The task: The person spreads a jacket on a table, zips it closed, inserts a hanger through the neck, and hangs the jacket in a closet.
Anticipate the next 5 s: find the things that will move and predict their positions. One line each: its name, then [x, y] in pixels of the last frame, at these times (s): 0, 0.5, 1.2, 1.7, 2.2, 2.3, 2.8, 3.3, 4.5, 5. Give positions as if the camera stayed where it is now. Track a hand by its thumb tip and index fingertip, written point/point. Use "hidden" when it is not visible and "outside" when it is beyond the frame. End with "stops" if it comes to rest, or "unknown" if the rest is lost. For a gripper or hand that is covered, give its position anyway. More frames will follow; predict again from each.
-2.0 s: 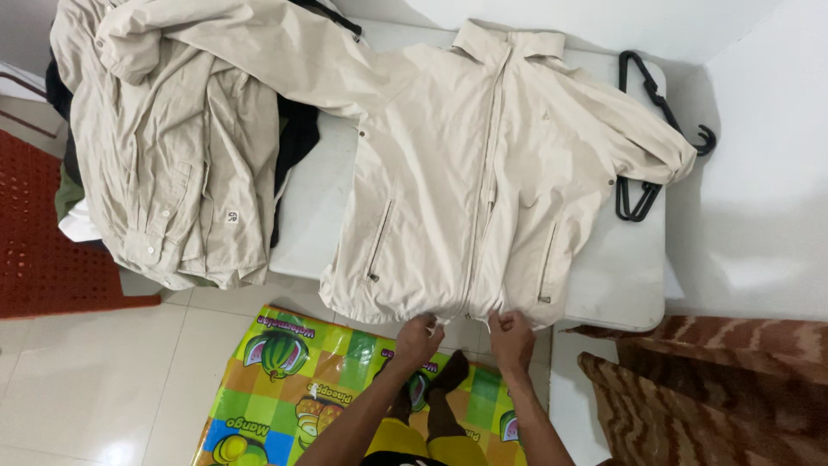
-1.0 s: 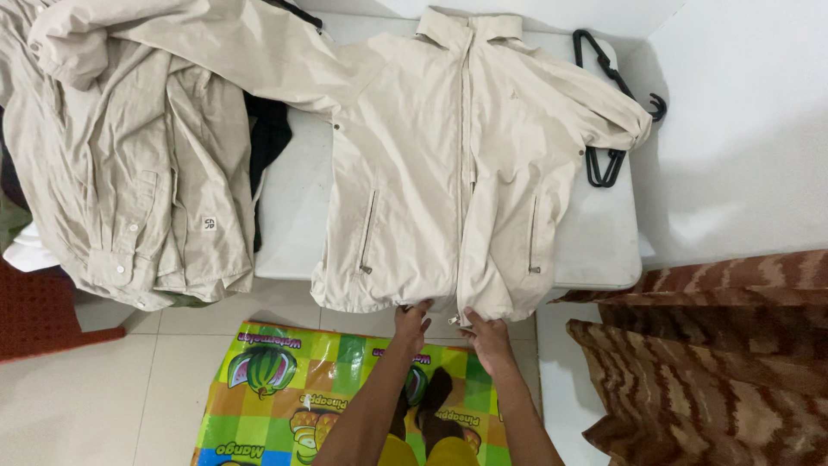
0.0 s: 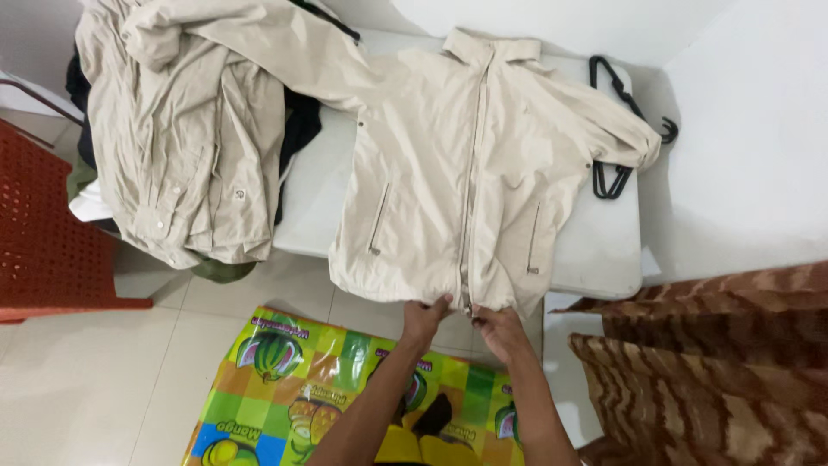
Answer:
left hand: [450, 292]/[446, 288] [458, 294]/[458, 292] [466, 300]/[462, 294] [466, 299]/[461, 295] [467, 300]/[461, 294] [468, 300]/[461, 297] [462, 302]/[462, 291] [462, 302]/[464, 305] [472, 297]/[476, 300] [471, 300]/[468, 293]

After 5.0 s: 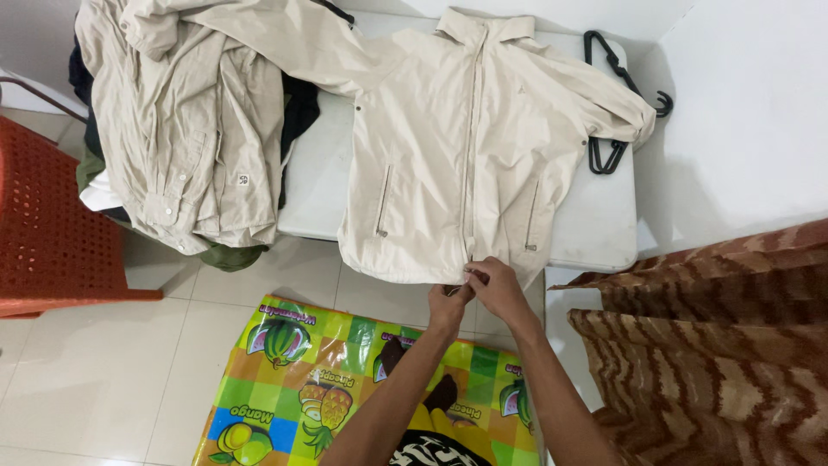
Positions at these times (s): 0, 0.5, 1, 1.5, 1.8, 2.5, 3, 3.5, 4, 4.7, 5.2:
left hand: [471, 280]/[467, 273] [467, 278]/[463, 269] [470, 278]/[466, 273] [471, 278]/[469, 275] [469, 281]/[461, 283] [463, 273]/[465, 288] [472, 283]/[470, 297] [473, 264]/[457, 267] [471, 255]/[460, 260] stops
right hand: [468, 276]/[467, 268] [470, 269]/[472, 264] [472, 267]/[471, 264] [472, 268]/[477, 266] [475, 275]/[479, 273] [473, 273]/[477, 272] [475, 252]/[479, 251] [469, 252]/[472, 249] [471, 245]/[475, 245] [464, 237]/[467, 237] [464, 218]/[469, 215]

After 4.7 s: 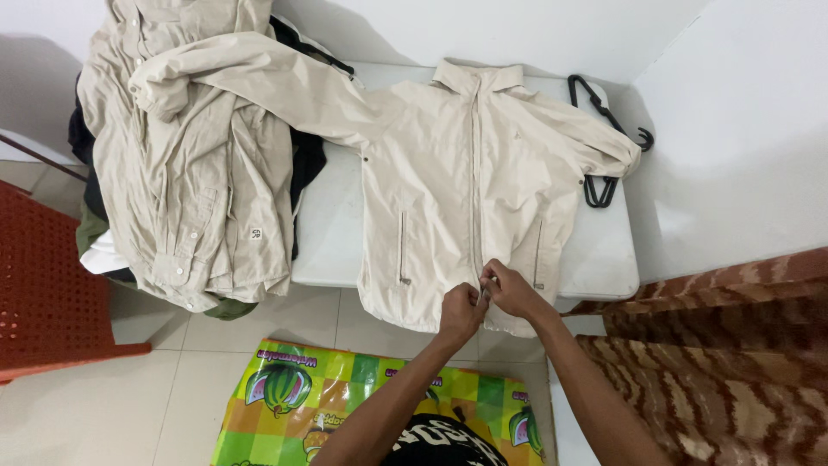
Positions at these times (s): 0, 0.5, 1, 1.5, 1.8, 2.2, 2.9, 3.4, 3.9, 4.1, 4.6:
cream zip-up jacket: [468, 194] [468, 191] [469, 181] [477, 169] [476, 167] [478, 162] [472, 153] [462, 142] [458, 130] stops
left hand: [489, 299]/[478, 304] [489, 300]/[477, 303] [482, 262]/[469, 268] [493, 256]/[480, 261] [489, 214]/[474, 220] [495, 215]/[483, 214] [491, 183]/[480, 186] [483, 129]/[473, 139] [474, 105]/[462, 115] [481, 124]/[471, 132] [482, 108]/[470, 116]
right hand: [484, 281]/[487, 281] [484, 262]/[488, 259] [474, 239]/[478, 238] [488, 204]/[490, 204] [483, 200]/[486, 199] [496, 172]/[498, 172] [494, 135]/[497, 135] [482, 115]/[483, 114] [475, 88]/[477, 88] [476, 86]/[479, 85] [480, 79]/[482, 78]

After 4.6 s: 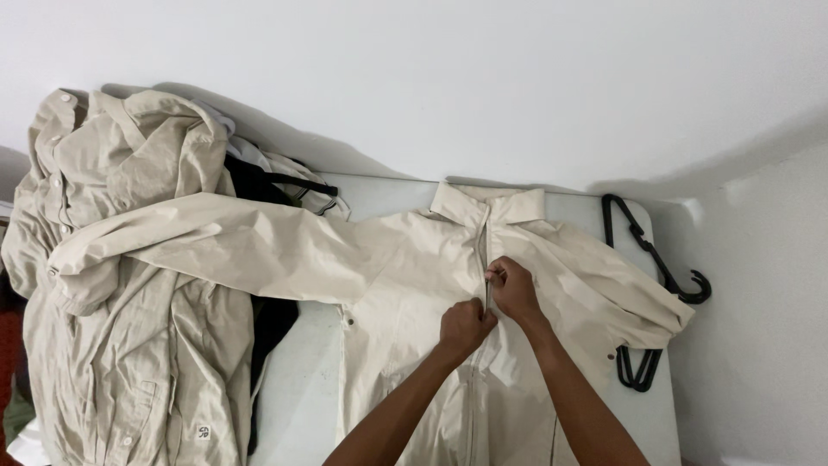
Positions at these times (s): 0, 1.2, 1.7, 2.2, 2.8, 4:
cream zip-up jacket: [463, 347] [472, 330] [474, 329] [476, 337] [478, 337] [486, 335]
black plastic hanger: [656, 256] [656, 256] [656, 256] [656, 256] [669, 275] [682, 266]
left hand: [492, 314]/[478, 321] [497, 246]/[479, 255] [498, 247]/[486, 257] [492, 267]/[478, 276] [495, 271]/[479, 280] [495, 274]/[481, 278]
right hand: [489, 274]/[491, 272] [496, 220]/[499, 218] [496, 217]/[499, 215] [560, 231]/[566, 229] [672, 301]/[677, 309] [700, 277]/[707, 276]

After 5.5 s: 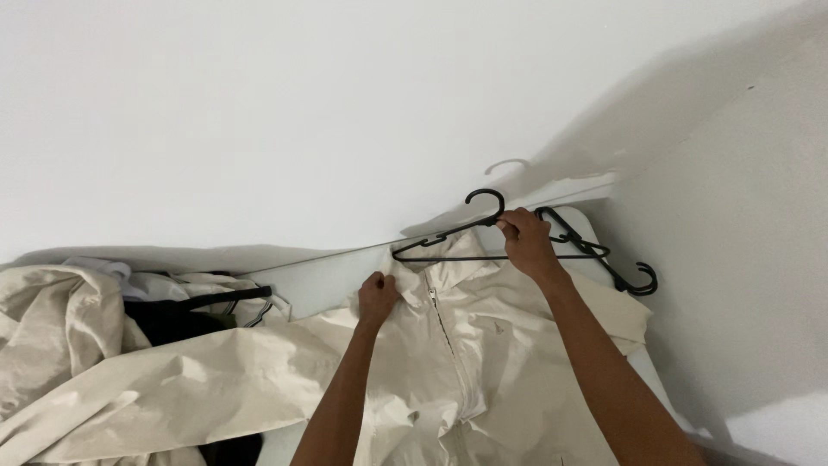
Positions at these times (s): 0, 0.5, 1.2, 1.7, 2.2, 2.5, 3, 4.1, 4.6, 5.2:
cream zip-up jacket: [453, 393] [447, 409] [443, 431] [440, 429] [439, 420] [439, 418] [443, 411] [438, 412] stops
black plastic hanger: [494, 229] [513, 254] [457, 289] [453, 287] [432, 282] [417, 272] [415, 278] [405, 279] [412, 278] [420, 288]
left hand: [390, 277]/[388, 289] [395, 290]/[391, 291] [382, 318]/[375, 305] [392, 309]/[395, 300] [395, 306]/[395, 300] [382, 302]/[384, 301] [383, 311]/[390, 312] [380, 304]/[371, 310] [385, 302]/[371, 286] [400, 318]/[391, 300]
right hand: [501, 221]/[500, 217] [519, 235]/[520, 233] [456, 271]/[458, 267] [458, 271]/[459, 269] [434, 276]/[431, 271] [506, 262]/[511, 252] [470, 273]/[465, 285] [490, 276]/[498, 239] [503, 267]/[497, 262] [491, 256]/[494, 263]

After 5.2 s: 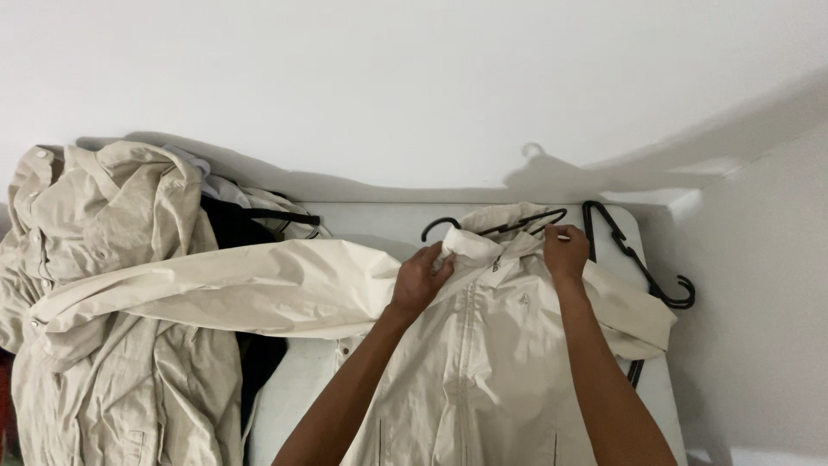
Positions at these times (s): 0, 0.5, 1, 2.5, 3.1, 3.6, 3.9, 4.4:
black plastic hanger: [481, 233] [464, 223] [469, 225] [476, 229] [458, 224] [468, 226] [477, 228] [480, 224]
left hand: [453, 260]/[447, 242] [434, 244]/[424, 238] [439, 245]/[427, 233] [448, 246]/[443, 229] [427, 237]/[419, 225] [432, 235]/[423, 220] [439, 233]/[433, 214] [443, 230]/[432, 214]
right hand: [548, 226]/[549, 234] [543, 231]/[549, 236] [565, 223]/[567, 228] [559, 210]/[552, 213] [538, 233]/[540, 229] [554, 229]/[544, 223] [558, 234]/[543, 230] [554, 235]/[540, 232]

